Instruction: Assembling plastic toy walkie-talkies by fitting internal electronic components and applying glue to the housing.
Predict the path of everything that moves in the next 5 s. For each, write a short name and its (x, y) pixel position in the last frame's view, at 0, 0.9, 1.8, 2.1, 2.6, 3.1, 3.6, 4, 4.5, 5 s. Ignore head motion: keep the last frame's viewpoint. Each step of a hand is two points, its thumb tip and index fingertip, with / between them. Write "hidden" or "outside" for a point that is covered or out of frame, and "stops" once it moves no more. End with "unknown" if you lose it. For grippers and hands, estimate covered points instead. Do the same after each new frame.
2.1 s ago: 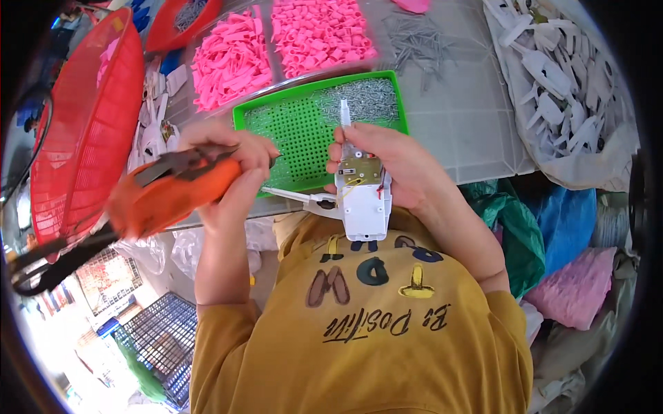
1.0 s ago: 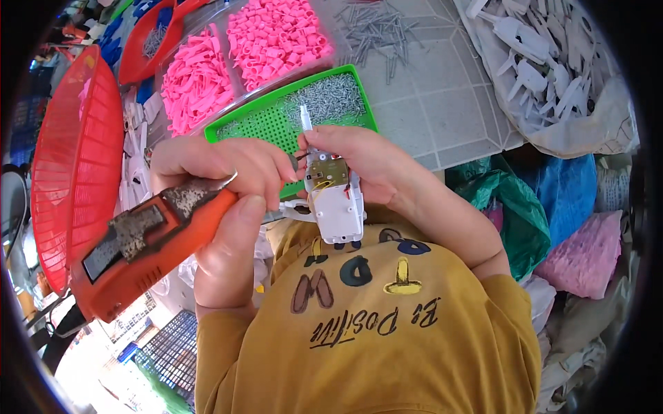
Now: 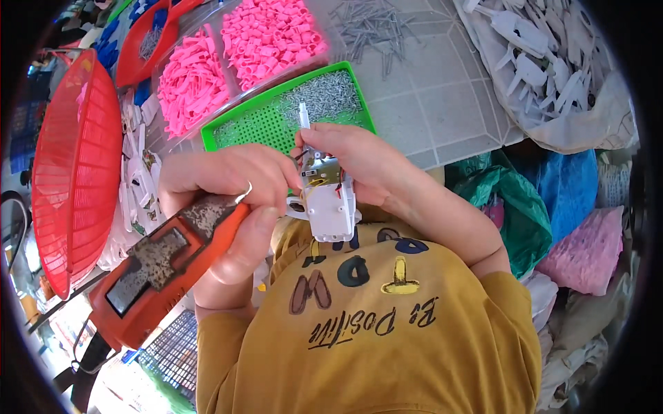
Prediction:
orange electric screwdriver: (178, 257) (155, 241) (244, 366) stops
white walkie-talkie housing half with circuit board: (327, 195) (328, 194) (436, 118) (430, 120) (450, 90) (428, 75) (427, 76) (427, 71) (409, 108) (412, 105)
white walkie-talkie cover half with speaker: (295, 207) (293, 205) (369, 120) (372, 121) (381, 107) (369, 97) (375, 99) (405, 134) (398, 173) (399, 169)
left hand: (279, 215)/(230, 170) (254, 191)/(210, 134) (389, 154)/(358, 135) (397, 138)/(386, 114) (389, 105)/(380, 64) (420, 130)/(389, 78) (412, 121)/(386, 76) (418, 154)/(421, 99) (383, 78)/(382, 62) (390, 82)/(393, 66)
right hand: (304, 129)/(295, 143) (307, 129)/(298, 146) (497, 48)/(433, 29) (483, 39)/(410, 32) (513, 45)/(443, 21) (500, 48)/(440, 21) (433, 75)/(428, 34) (423, 73)/(426, 34) (413, 103)/(405, 67) (397, 109)/(405, 70)

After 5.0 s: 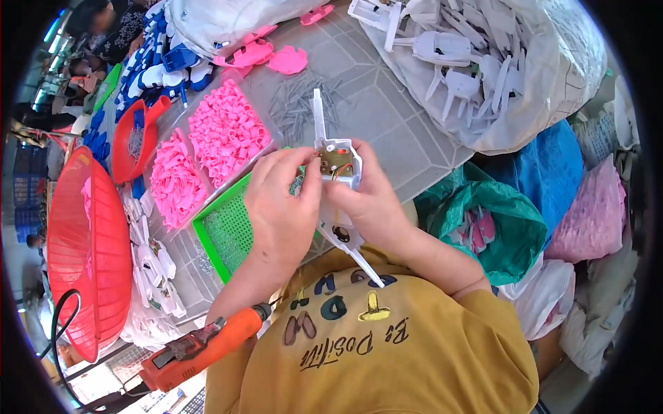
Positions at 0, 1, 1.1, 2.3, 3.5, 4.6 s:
white walkie-talkie housing half with circuit board: (339, 176) (340, 183) (340, 183) (366, 195) (323, 206) (319, 215)
white walkie-talkie cover half with speaker: (340, 232) (332, 232) (332, 232) (372, 243) (332, 248) (327, 254)
left hand: (313, 165)/(311, 151) (318, 172)/(307, 168) (318, 171)/(307, 168) (283, 142)/(274, 136) (245, 145)/(244, 130) (297, 178)/(306, 169)
right hand: (324, 184)/(329, 145) (328, 195)/(341, 153) (327, 194)/(341, 153) (363, 191)/(337, 168) (321, 205)/(306, 181) (314, 215)/(301, 186)

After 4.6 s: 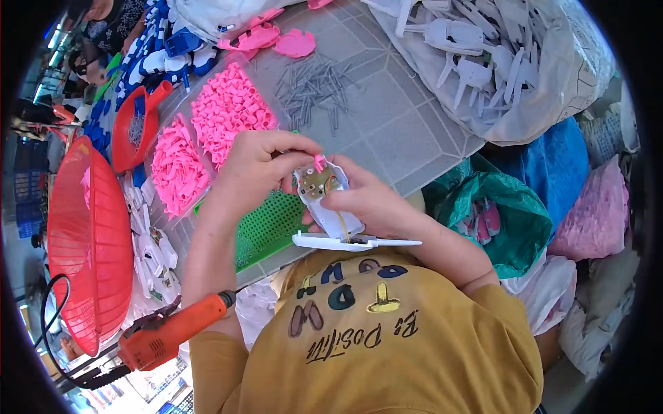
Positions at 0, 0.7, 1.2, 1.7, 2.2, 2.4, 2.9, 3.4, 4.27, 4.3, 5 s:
white walkie-talkie housing half with circuit board: (327, 201) (330, 202) (336, 200) (353, 192) (352, 185) (353, 182) (342, 175) (345, 175) (346, 176) (346, 176) (377, 147)
white walkie-talkie cover half with speaker: (336, 242) (336, 246) (343, 244) (362, 236) (358, 229) (357, 225) (342, 222) (344, 221) (334, 224) (334, 224) (372, 188)
pink plastic knob: (319, 161) (320, 164) (329, 161) (342, 145) (344, 137) (346, 133) (342, 126) (347, 128) (352, 133) (352, 133) (397, 105)
pink plastic side button: hidden hidden hidden hidden hidden hidden (296, 166) (313, 166) (318, 158) (319, 158) (356, 120)
left hand: (305, 162)/(315, 153) (309, 160)/(316, 153) (306, 156)/(311, 143) (185, 187)/(183, 180) (182, 175)/(179, 169) (186, 165)/(182, 154) (291, 178)/(293, 161) (308, 172)/(308, 153) (315, 164)/(316, 151) (314, 163)/(315, 149) (349, 195)/(379, 160)
right hand: (323, 201)/(309, 170) (325, 206)/(309, 170) (323, 201)/(309, 168) (358, 189)/(328, 165) (357, 183)/(329, 153) (359, 181)/(332, 152) (341, 173)/(321, 145) (343, 173)/(326, 143) (338, 179)/(333, 138) (338, 178)/(334, 138) (379, 133)/(354, 115)

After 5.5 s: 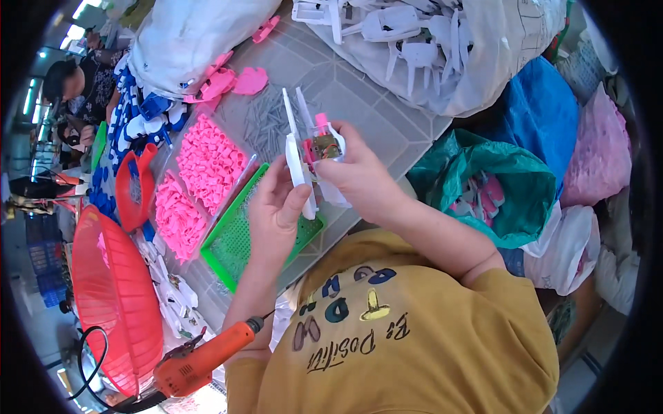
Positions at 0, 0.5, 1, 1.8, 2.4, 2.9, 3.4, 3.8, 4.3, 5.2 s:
white walkie-talkie housing half with circuit board: (326, 162) (316, 157) (310, 154) (319, 162) (323, 167) (335, 168) (338, 162) (336, 175) (336, 168) (340, 167)
white walkie-talkie cover half with speaker: (299, 174) (299, 177) (293, 174) (308, 171) (315, 172) (328, 170) (339, 168) (345, 178) (347, 172) (345, 178)
pink plastic knob: (322, 122) (308, 125) (302, 125) (310, 132) (317, 139) (350, 142) (366, 136) (374, 133) (380, 122) (374, 164)
pink plastic side button: (308, 150) (305, 153) hidden hidden hidden (302, 152) (316, 156) (330, 166) (336, 149) (317, 166)
left hand: (308, 189)/(288, 153) (304, 187)/(294, 156) (296, 188)/(294, 161) (321, 192)/(298, 160) (335, 193)/(299, 159) (332, 196)/(302, 158) (340, 198)/(316, 171) (350, 207)/(309, 182) (350, 213)/(319, 183) (333, 190)/(315, 170)
right hand: (319, 163)/(319, 127) (310, 164)/(315, 134) (304, 162)/(311, 135) (309, 151)/(307, 140) (327, 160)/(315, 141) (319, 168)/(312, 136) (337, 154)/(322, 134) (349, 162)/(333, 140) (367, 143)/(343, 124) (344, 207)/(332, 148)

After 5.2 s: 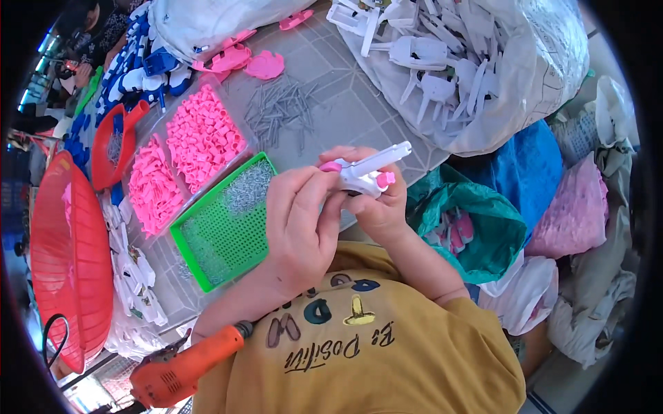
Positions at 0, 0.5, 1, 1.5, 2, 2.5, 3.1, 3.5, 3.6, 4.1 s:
white walkie-talkie housing half with circuit board: (352, 174) (349, 175) (346, 174) (345, 179) (347, 182) (354, 188) (355, 187) (354, 190) (351, 186) (351, 179)
white walkie-talkie cover half with speaker: (355, 186) (353, 188) (350, 187) (346, 190) (352, 192) (361, 198) (363, 197) (363, 198) stops
pink plastic knob: (386, 179) (381, 185) (374, 183) (372, 179) (384, 163) (394, 177) (395, 184) (394, 177) (394, 175) (392, 166)
pink plastic side button: (330, 168) (325, 169) (322, 177) (319, 184) (336, 181) (341, 197) (344, 199) (345, 200) (346, 204) (350, 197)
left hand: (338, 195)/(331, 172) (336, 200)/(330, 172) (333, 202)/(326, 174) (337, 200)/(328, 174) (344, 201)/(334, 168) (345, 210)/(332, 184) (335, 209)/(333, 194) (335, 210)/(336, 198) (336, 210)/(338, 200) (332, 207)/(331, 196)
right hand: (348, 214)/(348, 154) (343, 222)/(335, 158) (343, 222)/(334, 156) (341, 204)/(330, 168) (367, 181)/(339, 165) (366, 206)/(346, 176) (352, 217)/(343, 183) (357, 219)/(351, 184) (357, 219)/(348, 182) (382, 200)/(351, 164)

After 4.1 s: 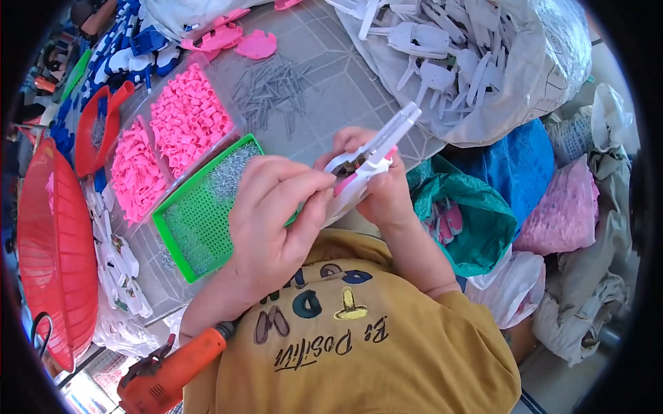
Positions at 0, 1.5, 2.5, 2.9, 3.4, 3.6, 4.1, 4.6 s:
white walkie-talkie housing half with circuit board: (345, 165) (342, 171) (341, 180) (329, 180) (330, 180) (333, 174) (353, 172) (354, 167)
white walkie-talkie cover half with speaker: (354, 189) (351, 183) (349, 190) (336, 185) (332, 186) (343, 180) (362, 181) (364, 172)
pink plastic knob: (391, 152) (380, 160) (380, 173) (369, 150) (359, 147) (382, 139) (402, 147) (404, 148)
pink plastic side button: (344, 184) (330, 183) (328, 185) (318, 169) (311, 160) (338, 157) (348, 172) (372, 140)
left hand: (324, 194)/(324, 182) (320, 195)/(314, 182) (320, 190)/(312, 180) (318, 184)/(311, 165) (309, 172)/(303, 158) (324, 180)/(308, 162) (335, 209)/(321, 185) (353, 215)/(337, 186)
right hand: (379, 188)/(345, 148) (350, 199)/(339, 156) (336, 215)/(333, 172) (338, 181)/(331, 143) (329, 160)/(325, 139) (352, 159)/(344, 132) (363, 181)/(358, 150) (398, 138)/(374, 117)

